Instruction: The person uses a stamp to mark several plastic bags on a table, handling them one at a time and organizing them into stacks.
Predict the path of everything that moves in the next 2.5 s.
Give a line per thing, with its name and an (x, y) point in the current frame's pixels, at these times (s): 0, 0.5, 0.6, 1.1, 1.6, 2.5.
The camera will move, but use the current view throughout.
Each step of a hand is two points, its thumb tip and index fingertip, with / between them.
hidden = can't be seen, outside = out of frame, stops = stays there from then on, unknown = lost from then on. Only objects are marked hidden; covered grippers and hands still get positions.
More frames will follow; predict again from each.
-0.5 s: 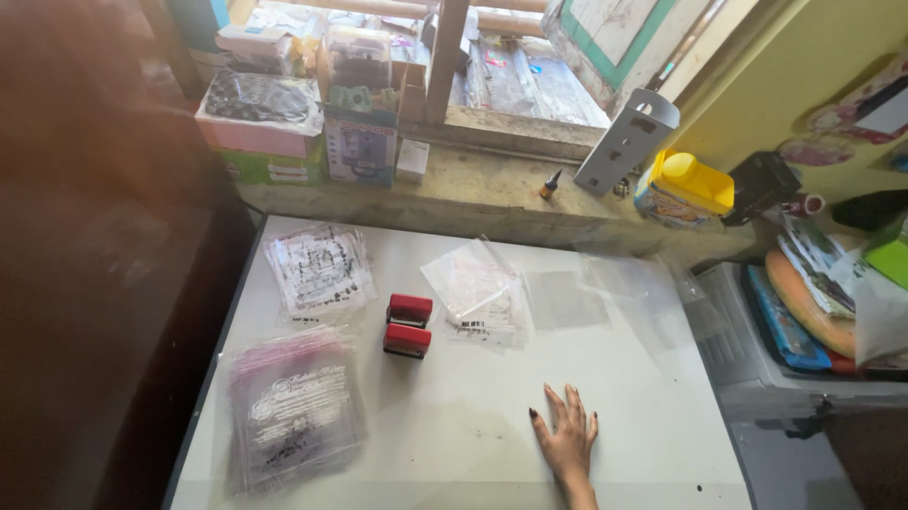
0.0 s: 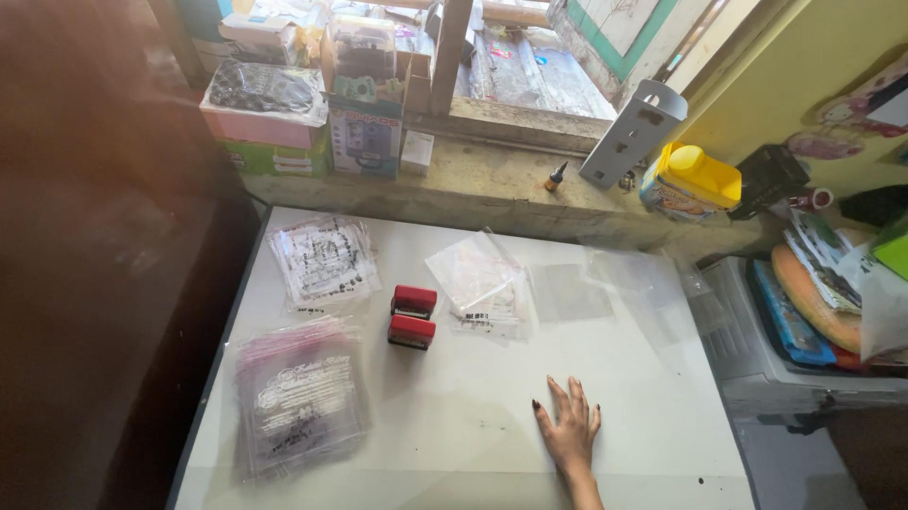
bundle of clear printed plastic bags: hidden hidden (249, 422) (420, 393) (491, 439) (523, 433)
right hand: (536, 406)/(551, 381) (537, 406)/(552, 379) (538, 406)/(552, 379) (553, 394)/(510, 365) (538, 429)/(523, 408) (555, 413)/(555, 386)

